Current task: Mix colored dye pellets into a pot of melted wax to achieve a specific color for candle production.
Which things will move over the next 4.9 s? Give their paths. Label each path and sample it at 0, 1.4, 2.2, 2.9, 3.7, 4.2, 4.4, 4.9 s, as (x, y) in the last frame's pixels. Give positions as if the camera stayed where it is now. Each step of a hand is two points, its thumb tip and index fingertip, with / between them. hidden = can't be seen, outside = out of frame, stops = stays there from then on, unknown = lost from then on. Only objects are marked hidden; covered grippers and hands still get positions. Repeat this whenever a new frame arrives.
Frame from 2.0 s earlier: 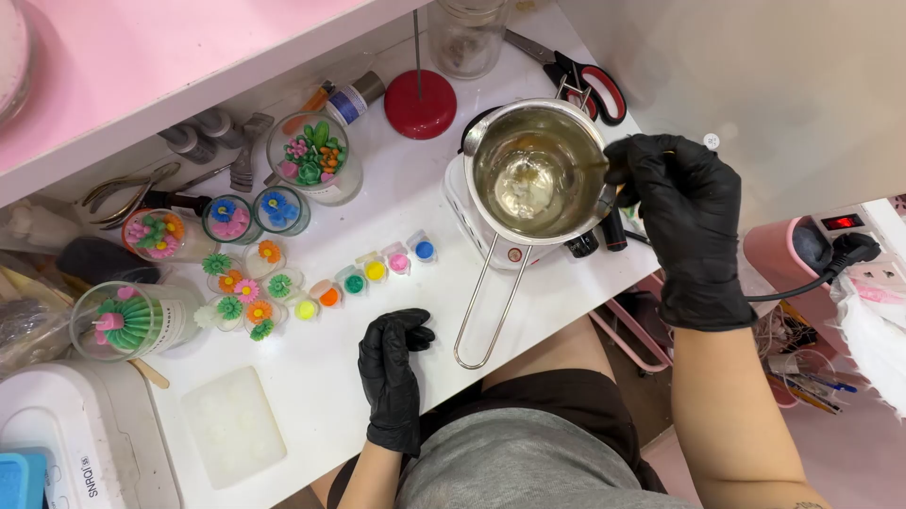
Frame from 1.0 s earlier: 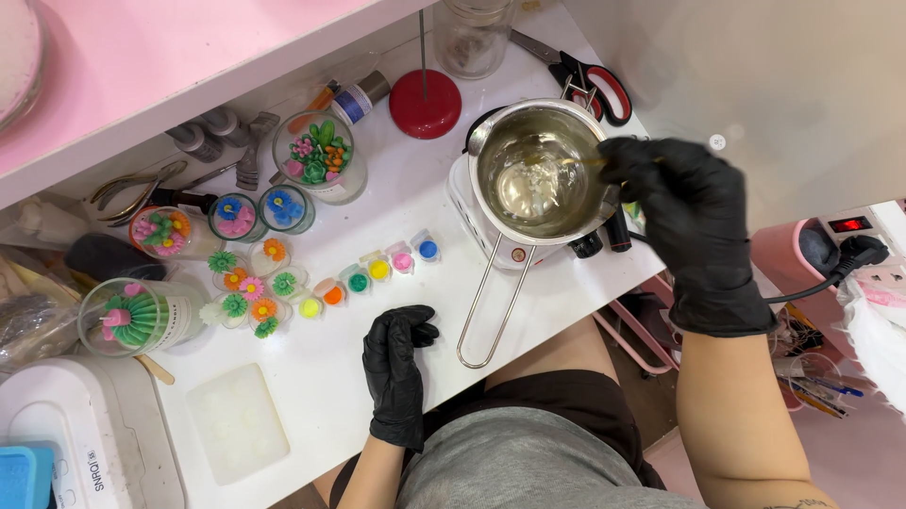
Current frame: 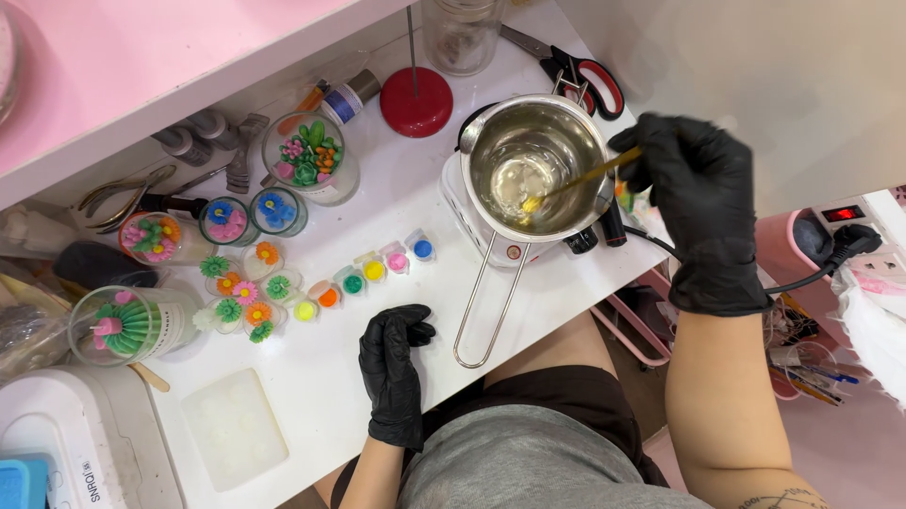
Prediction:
long gold stirring spoon: (595, 173) (612, 145) (606, 150) (587, 175) (609, 149) (617, 159) (596, 163) (585, 170)
right hand: (639, 131)/(619, 141) (664, 109)/(642, 121) (654, 111)/(636, 119) (631, 119)/(613, 131) (675, 121)/(655, 122) (655, 143)/(658, 143) (623, 164)/(638, 145) (613, 159)/(614, 156)

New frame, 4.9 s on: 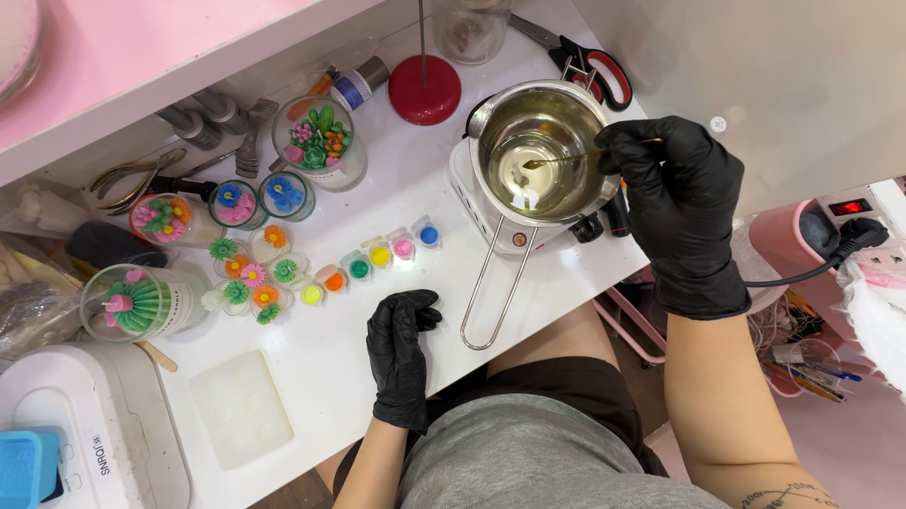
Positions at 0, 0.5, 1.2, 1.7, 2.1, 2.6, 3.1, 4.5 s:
long gold stirring spoon: (593, 153) (569, 167) (564, 174) (572, 180) (599, 142) (597, 171) (600, 160) (613, 130)
right hand: (622, 141)/(623, 138) (588, 159)/(590, 154) (580, 169)/(587, 166) (594, 162)/(597, 160) (630, 135)/(631, 142) (627, 144)/(626, 149) (633, 144)/(630, 135) (657, 99)/(642, 102)

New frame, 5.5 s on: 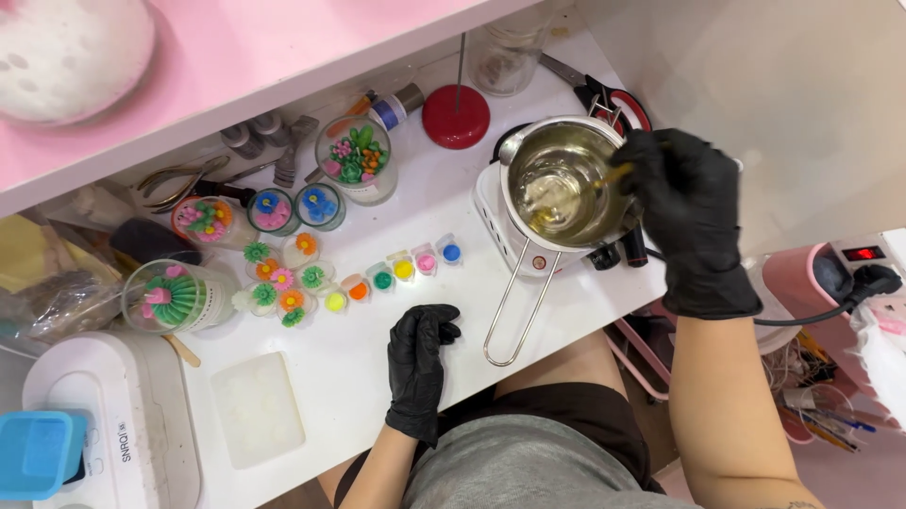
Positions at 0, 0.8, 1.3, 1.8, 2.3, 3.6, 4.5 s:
long gold stirring spoon: (606, 180) (642, 153) (642, 171) (628, 174) (617, 178) (662, 182) (637, 191)
right hand: (634, 146)/(628, 146) (707, 128)/(687, 134) (698, 149)/(682, 149) (679, 155)/(665, 152) (664, 165)/(647, 163) (713, 180)/(713, 176) (702, 200)/(695, 185)

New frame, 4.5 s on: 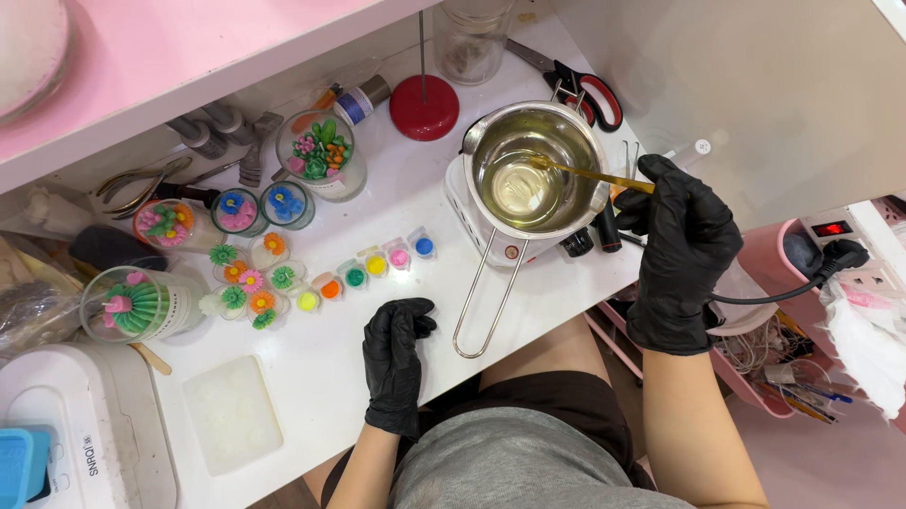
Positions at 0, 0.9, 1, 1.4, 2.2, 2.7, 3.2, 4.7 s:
long gold stirring spoon: (600, 177) (594, 216) (598, 213) (603, 216) (354, 315) (321, 308) (320, 310) (311, 304)
left hand: (404, 314)/(423, 306) (405, 311)/(424, 307) (406, 312)/(424, 306) (407, 314)/(426, 307) (325, 363)/(325, 353) stops
right hand: (663, 184)/(656, 168) (644, 221)/(655, 205) (654, 215)/(661, 203) (661, 210)/(662, 203) (382, 319)/(379, 312) (348, 315)/(337, 310) (348, 322)/(329, 314) (335, 307)/(317, 297)

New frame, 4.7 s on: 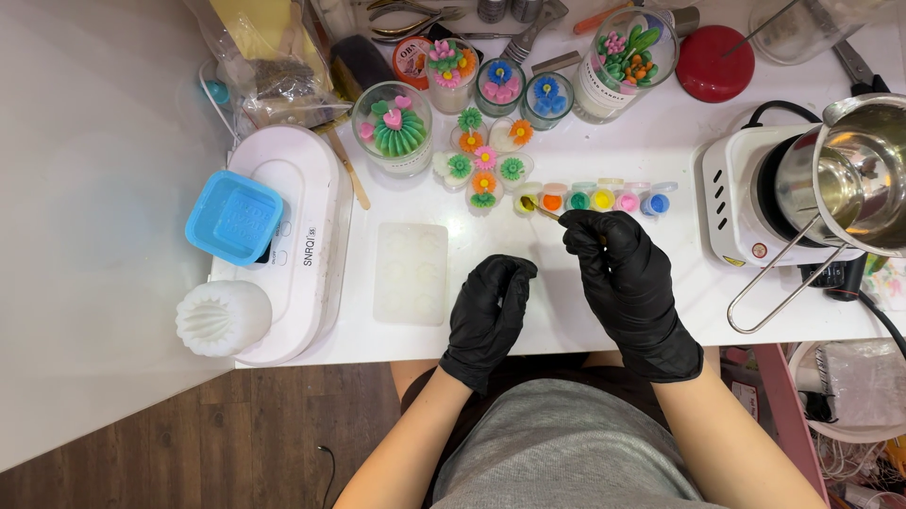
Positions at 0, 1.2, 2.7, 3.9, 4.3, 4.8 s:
long gold stirring spoon: (559, 221) (900, 248) (905, 180) stops
left hand: (522, 279)/(529, 269) (512, 284)/(522, 275) (502, 280)/(513, 276) stops
right hand: (579, 235)/(577, 217) outside outside outside outside outside

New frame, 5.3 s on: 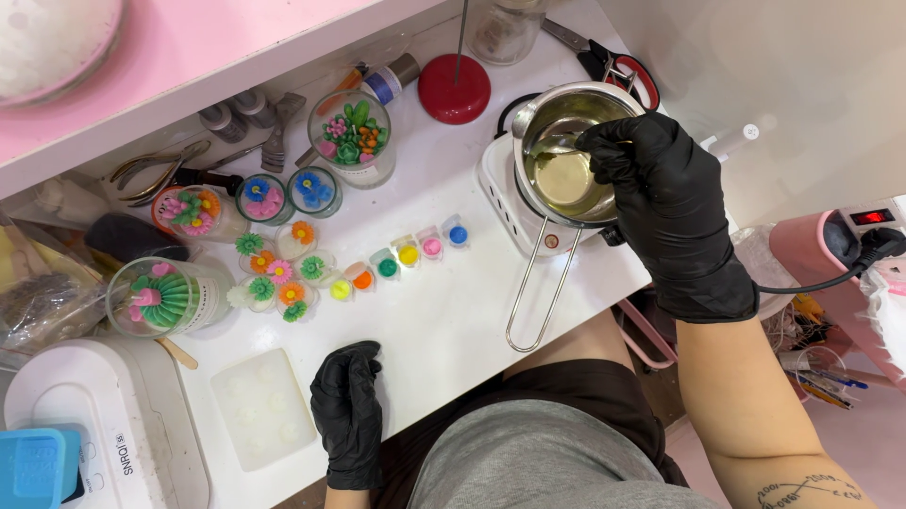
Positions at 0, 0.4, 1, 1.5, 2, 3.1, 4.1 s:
right hand: (609, 152)/(606, 133) (622, 142)/(625, 138) (622, 160)/(607, 139) (618, 169)/(614, 153) (620, 150)/(618, 142) (617, 157)/(614, 143) (619, 142)/(619, 135)

